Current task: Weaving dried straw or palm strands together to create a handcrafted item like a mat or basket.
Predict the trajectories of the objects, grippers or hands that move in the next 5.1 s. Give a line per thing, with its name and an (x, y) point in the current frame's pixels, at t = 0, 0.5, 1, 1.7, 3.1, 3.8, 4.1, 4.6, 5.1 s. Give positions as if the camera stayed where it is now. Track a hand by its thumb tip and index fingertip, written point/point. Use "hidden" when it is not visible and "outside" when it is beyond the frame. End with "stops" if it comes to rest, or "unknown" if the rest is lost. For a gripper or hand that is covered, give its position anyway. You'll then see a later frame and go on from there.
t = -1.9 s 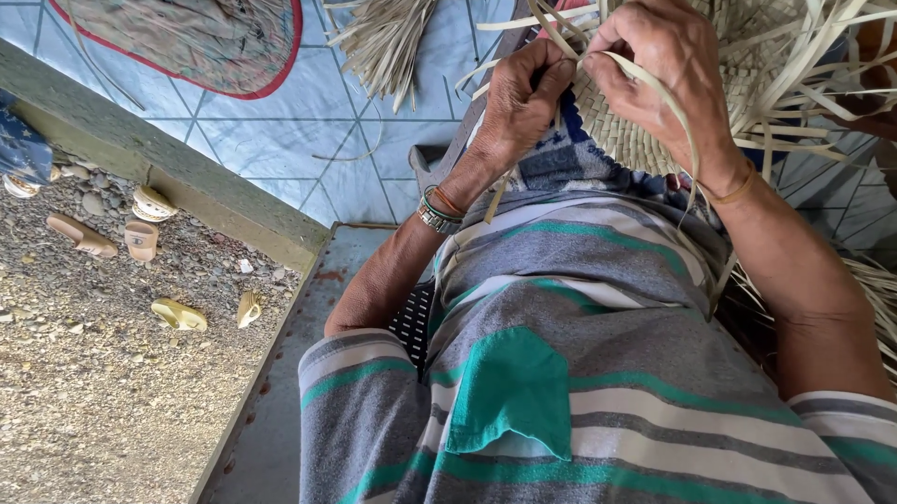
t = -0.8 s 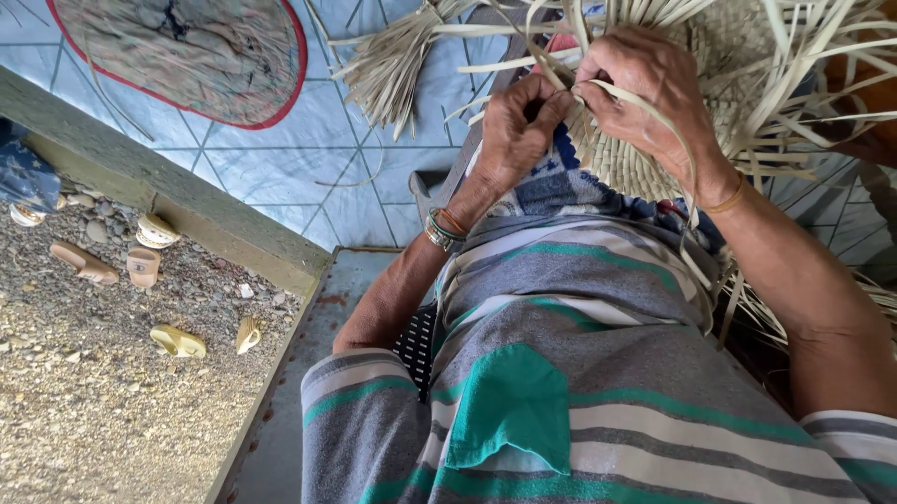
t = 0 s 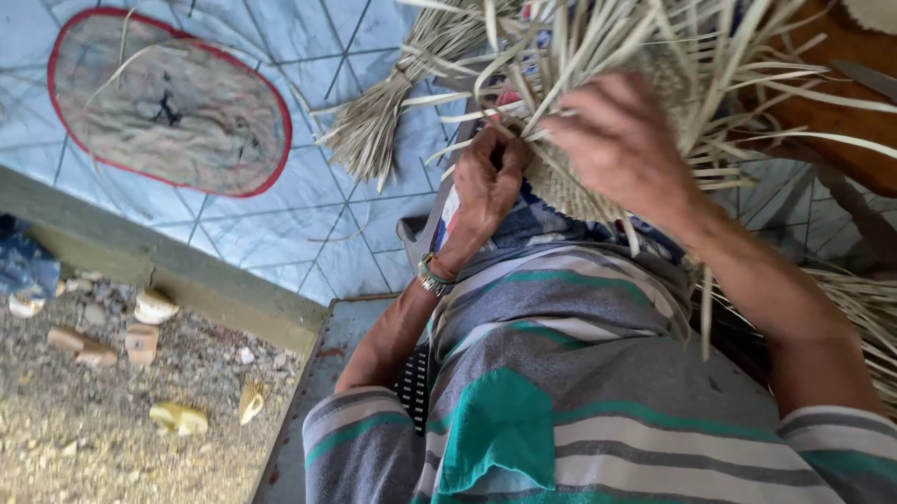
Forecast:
partly woven straw basket: (638, 123) (645, 128) (610, 134) (612, 138) (619, 133) (620, 131) (625, 130) (621, 138) (619, 135)
left hand: (514, 147)/(501, 163) (513, 149)/(510, 160) (516, 148)/(512, 146) (524, 146)/(520, 145) (534, 154)/(529, 145) (536, 130)/(530, 144) (546, 134)/(533, 138) (550, 149)/(544, 142) (546, 138)/(544, 135)
right hand: (560, 118)/(556, 111) (546, 110)/(550, 119) (566, 103)/(555, 109) (530, 157)/(536, 159) (537, 133)/(544, 124) (550, 158)/(562, 151) (581, 149)/(589, 150) (557, 139)/(547, 144) (554, 116)/(559, 111)

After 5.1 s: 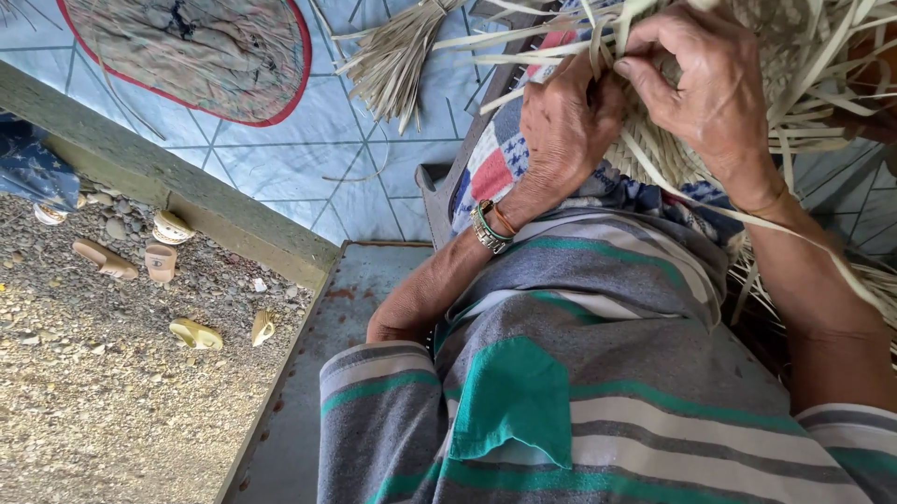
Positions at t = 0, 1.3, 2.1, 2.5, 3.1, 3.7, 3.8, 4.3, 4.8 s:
partly woven straw basket: (701, 84) (742, 76) (696, 112) (683, 114) (680, 133) (675, 133) (677, 134) (679, 131) (677, 126)
left hand: (609, 80)/(606, 76) (657, 67)/(630, 97) (586, 91)/(582, 99) (589, 92)/(580, 89) (593, 99)/(579, 108) (587, 97)/(578, 98) (586, 98)/(577, 93) (587, 95)/(577, 90) (590, 96)/(582, 83)
right hand: (624, 53)/(632, 47) (735, 20)/(741, 43) (605, 75)/(648, 100) (594, 74)/(636, 95) (626, 94)/(625, 82) (739, 117)/(781, 119) (774, 119)/(822, 115) (612, 115)/(609, 118) (606, 91)/(629, 73)

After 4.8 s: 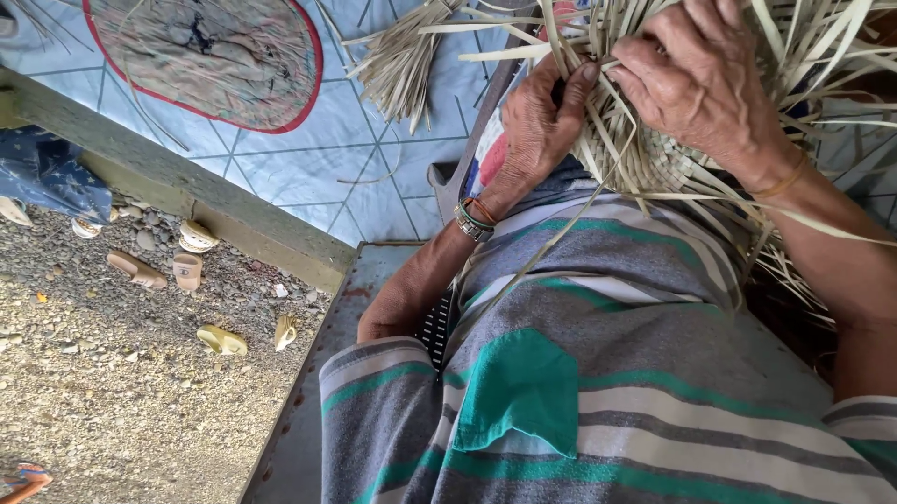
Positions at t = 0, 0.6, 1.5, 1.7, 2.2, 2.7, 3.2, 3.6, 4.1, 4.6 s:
partly woven straw basket: (680, 92) (678, 90) (675, 89) (673, 88) (670, 90) (680, 91) (689, 87) (691, 86) (698, 74) (685, 79)
left hand: (589, 68)/(582, 58) (590, 69)/(580, 70) (591, 69)/(582, 67) (589, 68)/(581, 66) (591, 70)/(584, 74) (594, 67)/(582, 74) (605, 68)/(596, 72) (598, 75)/(592, 64) (601, 49)/(572, 89) (592, 65)/(591, 66)

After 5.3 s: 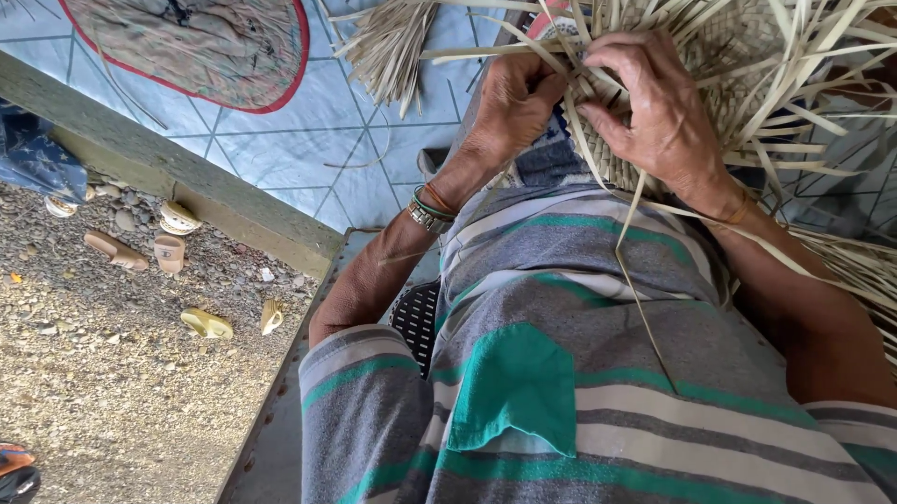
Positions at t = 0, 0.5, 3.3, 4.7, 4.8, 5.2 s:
left hand: (564, 75)/(556, 98) (566, 75)/(557, 95) (563, 83)/(561, 87) (578, 70)/(571, 72) (579, 70)/(572, 72) (580, 71)/(579, 70)
right hand: (581, 101)/(593, 57) (547, 126)/(592, 96) (782, 44)/(799, 59) (592, 94)/(631, 83) (590, 95)/(633, 83) (614, 71)/(636, 63)

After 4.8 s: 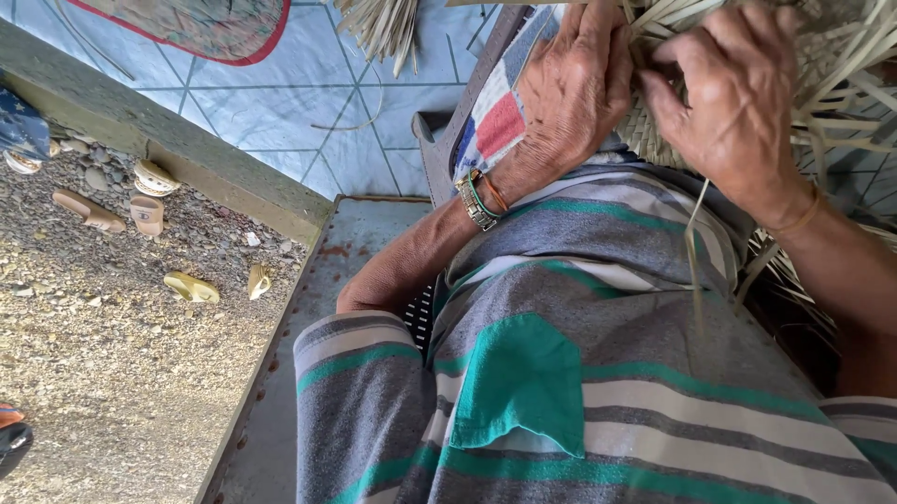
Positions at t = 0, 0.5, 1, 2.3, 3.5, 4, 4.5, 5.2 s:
partly woven straw basket: (722, 63) (727, 65) (722, 62) (726, 60) (738, 52) (742, 61) (733, 63) (756, 46)
left hand: (623, 35)/(614, 36) (625, 36)/(623, 35) (631, 38)/(626, 32) (616, 52)/(613, 46) (645, 37)/(643, 33) (651, 27)/(649, 28) (632, 24)/(631, 18) (640, 18)/(640, 21)
right hand: (628, 65)/(679, 52) (660, 37)/(689, 29) (670, 14)/outside outside outside unknown

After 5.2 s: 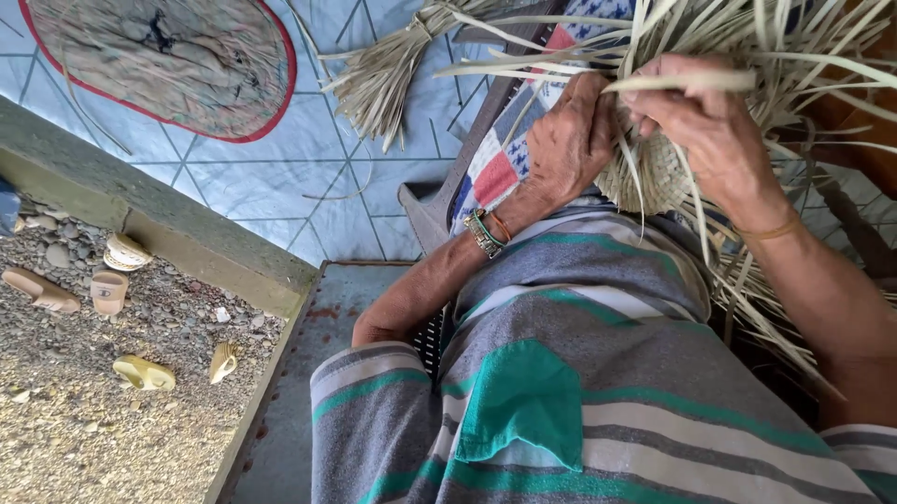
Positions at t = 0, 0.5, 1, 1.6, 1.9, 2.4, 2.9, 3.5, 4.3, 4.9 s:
partly woven straw basket: (687, 112) (689, 108) (691, 109) (685, 116) (680, 115) (676, 115) (683, 114) (648, 114) (653, 114) (640, 117)
left hand: (603, 96)/(602, 100) (601, 112)/(609, 110) (617, 100)/(609, 103) (601, 102)/(597, 111) (600, 104)/(599, 101) (594, 102)/(598, 97) (609, 95)/(594, 106) (589, 90)/(572, 104) (576, 63)/(567, 73) (552, 98)/(549, 110)
right hand: (633, 114)/(631, 109) (664, 34)/(642, 63) (633, 68)/(646, 62) (661, 47)/(680, 35) (624, 73)/(630, 67) (629, 87)/(646, 67) (655, 112)/(661, 111) (602, 80)/(601, 68) (573, 107)/(606, 71) (545, 142)/(577, 121)

